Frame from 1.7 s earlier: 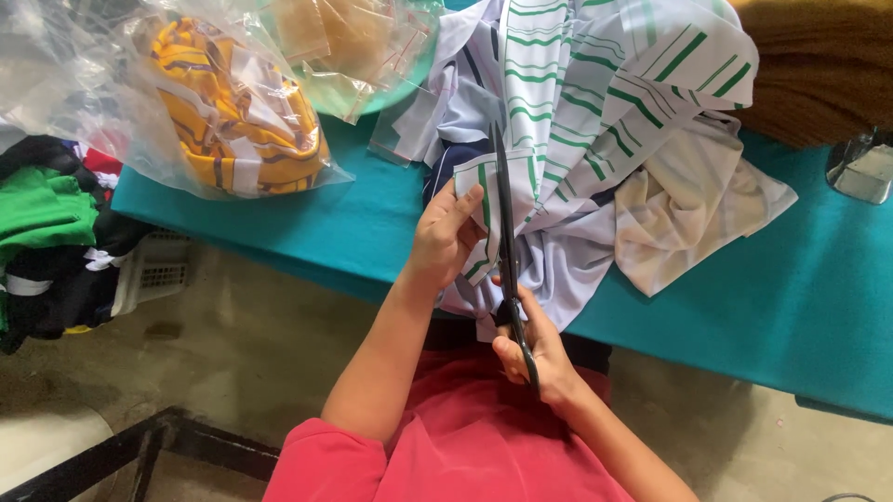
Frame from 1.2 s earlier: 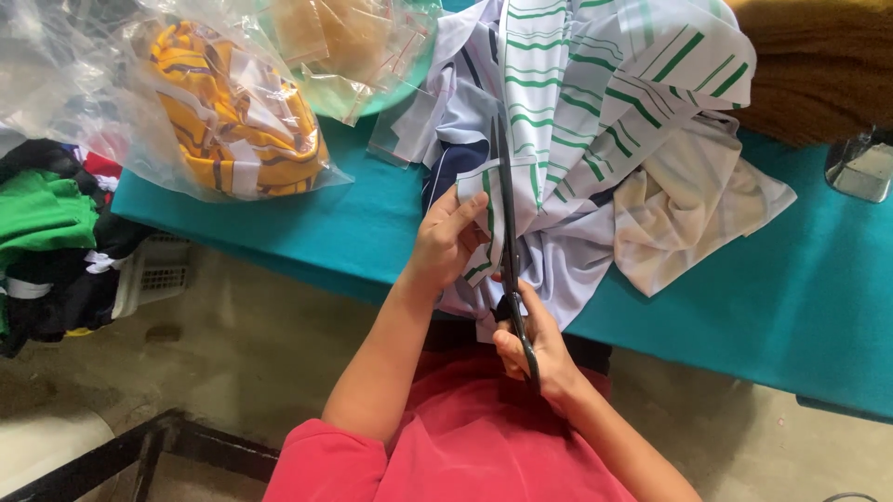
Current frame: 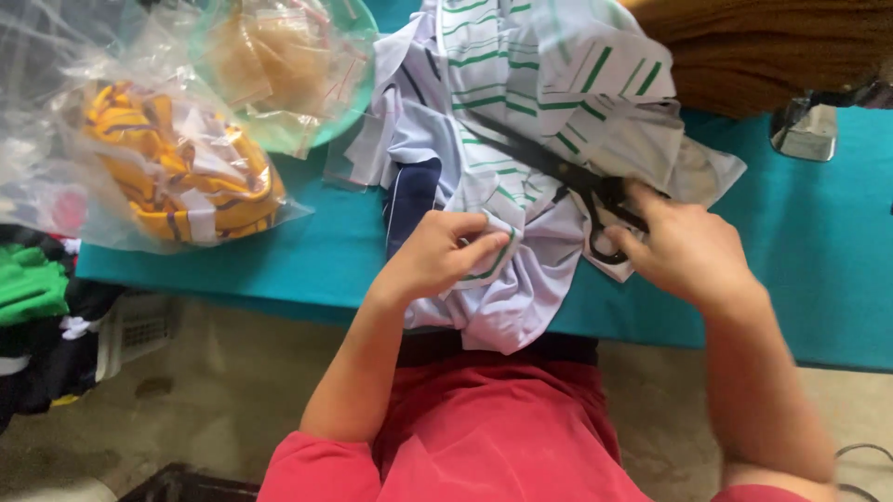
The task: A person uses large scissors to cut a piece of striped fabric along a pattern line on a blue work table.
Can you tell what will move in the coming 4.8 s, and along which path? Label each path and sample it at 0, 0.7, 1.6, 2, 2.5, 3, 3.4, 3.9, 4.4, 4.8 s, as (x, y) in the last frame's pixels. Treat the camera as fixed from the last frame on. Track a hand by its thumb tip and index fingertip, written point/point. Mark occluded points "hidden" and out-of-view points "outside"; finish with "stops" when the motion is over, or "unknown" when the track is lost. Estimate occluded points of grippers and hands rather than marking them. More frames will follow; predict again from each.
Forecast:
narrow white fabric strip with green stripe: (491, 254) (518, 175) (545, 285) (504, 295) (539, 289) (516, 292) (566, 308) (514, 223) (511, 239) (536, 242)
left hand: (503, 238)/(469, 255) outside/(514, 15) (494, 290)/(481, 303) (530, 275)/(519, 283) (538, 263)/(532, 251) (514, 277)/(524, 266) (579, 310)/(602, 302) (498, 139)/(497, 168) (508, 183)/(523, 172) (526, 267)/(506, 183)
right hand: (612, 232)/(628, 191) (500, 328)/(477, 315) (609, 273)/(588, 258) (518, 313)/(505, 261) (552, 243)/(542, 254) (531, 305)/(580, 201) (518, 331)/(513, 251) (512, 318)/(520, 318) (506, 268)/(498, 277) (536, 235)/(532, 222)

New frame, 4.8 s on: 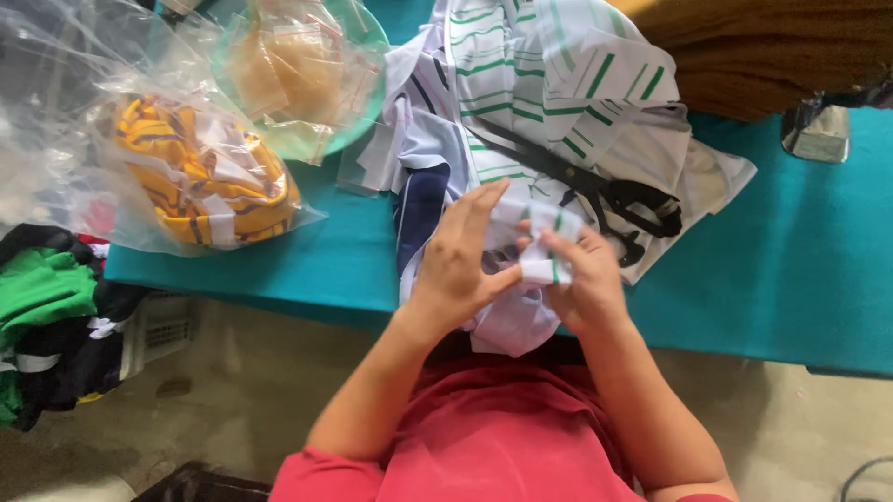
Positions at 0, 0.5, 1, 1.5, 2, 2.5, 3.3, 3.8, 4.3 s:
narrow white fabric strip with green stripe: (541, 240) (541, 256) (536, 248) (541, 212) (517, 210) hidden hidden hidden hidden
left hand: (531, 264)/(511, 181) (530, 252)/(526, 241) (524, 236)/(516, 232) (520, 171)/(512, 167) (432, 161)/(442, 171) (454, 179)/(448, 186) (567, 243)/(566, 160) (469, 201)/(445, 183) (418, 193)/(422, 200)
right hand: (542, 233)/(538, 221) (523, 270)/(510, 265) (533, 277)/(557, 199) (542, 250)/(549, 258) (515, 216)/(516, 230) (440, 31)/(440, 6) (570, 232)/(526, 174) (620, 229)/(637, 195) (626, 210)/(635, 189)

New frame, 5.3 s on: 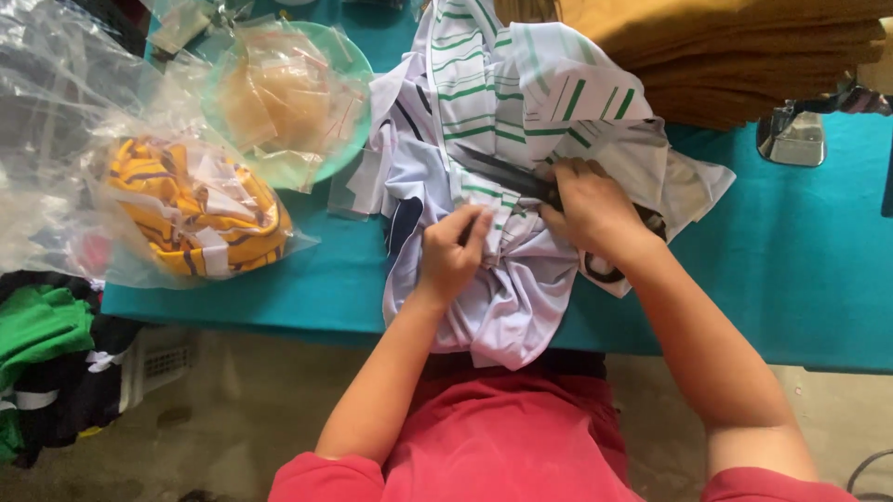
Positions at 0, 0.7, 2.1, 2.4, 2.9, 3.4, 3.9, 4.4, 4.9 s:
large black scissors: (558, 195) (758, 199) (713, 281) stops
white fabric with green stripes: (522, 123) (514, 138) (474, 221) (476, 226) (502, 205) (518, 192) (509, 165) (518, 183) (516, 184)
left hand: (492, 215)/(496, 219) (470, 211)/(468, 191) (312, 246)/(321, 226) (387, 276)/(375, 248) (396, 291)/(396, 297) (412, 176)/(423, 137) (400, 112)/(371, 46) (384, 198)/(349, 200) (489, 261)/(460, 278)
right hand: (543, 205)/(554, 169) (731, 209)/(748, 180) (506, 333)/(496, 316) (588, 214)/(608, 183) (668, 134)/(651, 142) (602, 200)/(602, 166) (597, 177)/(612, 154) (625, 185)/(641, 165) (633, 175)/(626, 185)

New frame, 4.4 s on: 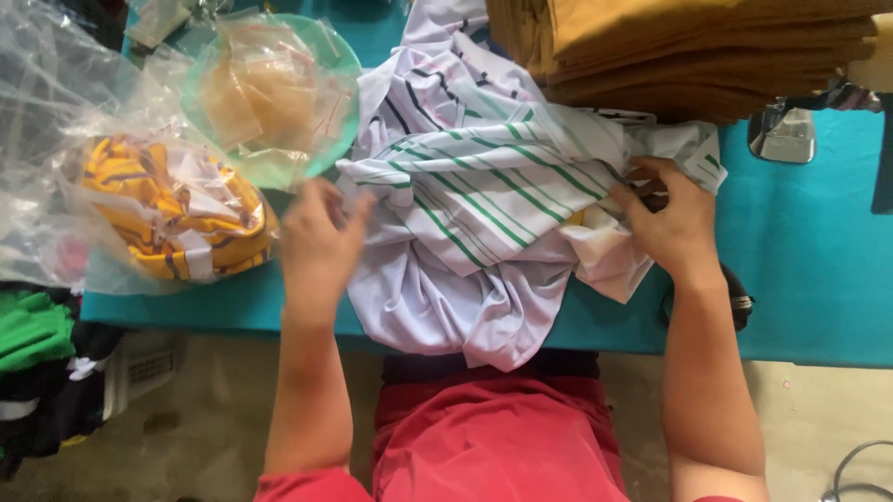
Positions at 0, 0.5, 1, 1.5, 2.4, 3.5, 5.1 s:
white fabric with green stripes: (509, 181) (508, 184) (507, 192) (495, 197) (475, 233) (495, 158) (483, 116)
left hand: (373, 199)/(337, 201) (482, 262)/(452, 279) (421, 248)/(432, 246) (476, 280)/(450, 253) (480, 337)/(453, 306) (398, 238)/(409, 223) (348, 181)/(318, 139)
right hand: (617, 184)/(633, 164) (625, 174)/(619, 184) (588, 241)/(612, 216) (637, 240)/(603, 209) (553, 219)/(579, 190) (570, 132)/(609, 112) unknown

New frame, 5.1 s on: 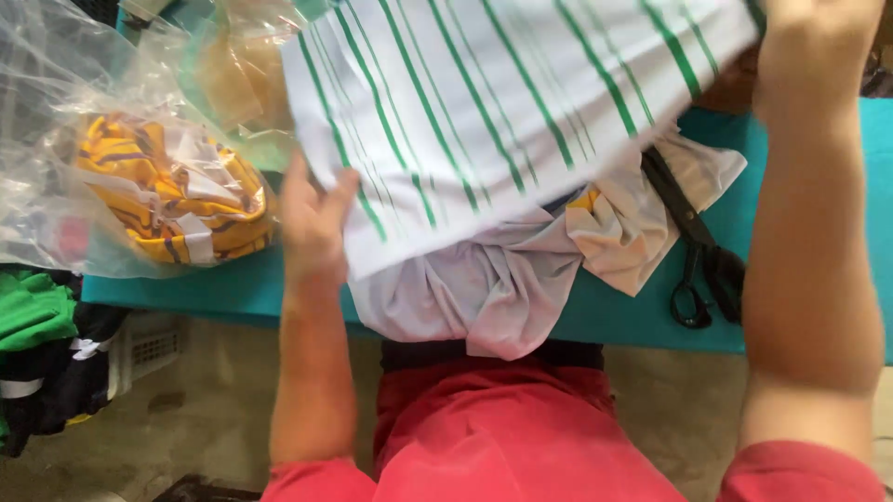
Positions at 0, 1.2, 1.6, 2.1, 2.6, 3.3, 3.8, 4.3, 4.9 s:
large black scissors: (694, 230) (746, 286) (569, 299) (453, 281) (499, 295) (597, 116) (632, 126) (700, 114) (715, 120)
white fabric with green stripes: (495, 105) (494, 130) (488, 120) (488, 120) (488, 120) (479, 120) (475, 112) (491, 111) (488, 120)
left hand: (352, 170)/(322, 125) (409, 256)/(353, 204) (437, 268)/(397, 205) (447, 195)/(447, 174) (505, 209)/(518, 187) (435, 264)/(421, 269) (453, 206)/(454, 193) (450, 174)/(456, 197) (475, 188)/(476, 198)

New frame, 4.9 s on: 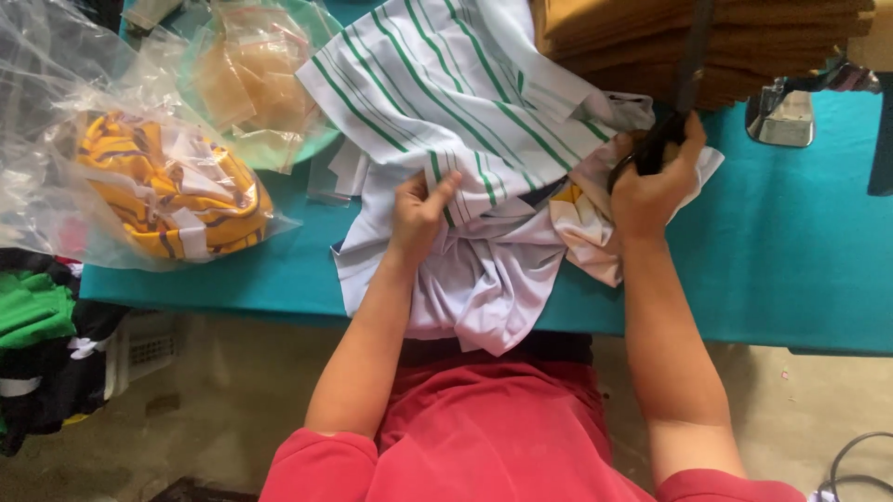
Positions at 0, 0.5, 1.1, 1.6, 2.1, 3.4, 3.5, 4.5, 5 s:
large black scissors: (682, 98) (641, 103) (591, 100) (586, 99) (595, 99) (574, 113) (572, 109) (529, 310) (523, 341)
white fabric with green stripes: (467, 105) (457, 112) (440, 122) (435, 114) (444, 113) (436, 115) (435, 113) (433, 113) (441, 116)
left hand: (458, 172)/(459, 182) (428, 166)/(435, 160) (381, 194)/(344, 165) (407, 209)/(414, 194) (414, 212)/(415, 193) (414, 214)/(415, 187) (412, 210)/(413, 182) (414, 171)/(412, 132) (435, 218)/(427, 168)
right hand: (628, 133)/(690, 108) (598, 141)/(654, 111) (569, 160)/(607, 121) (562, 162)/(605, 121) (602, 159)/(622, 111) (561, 163)/(604, 125) (560, 163)/(603, 124) (567, 383)/(517, 313) (564, 395)/(521, 339)

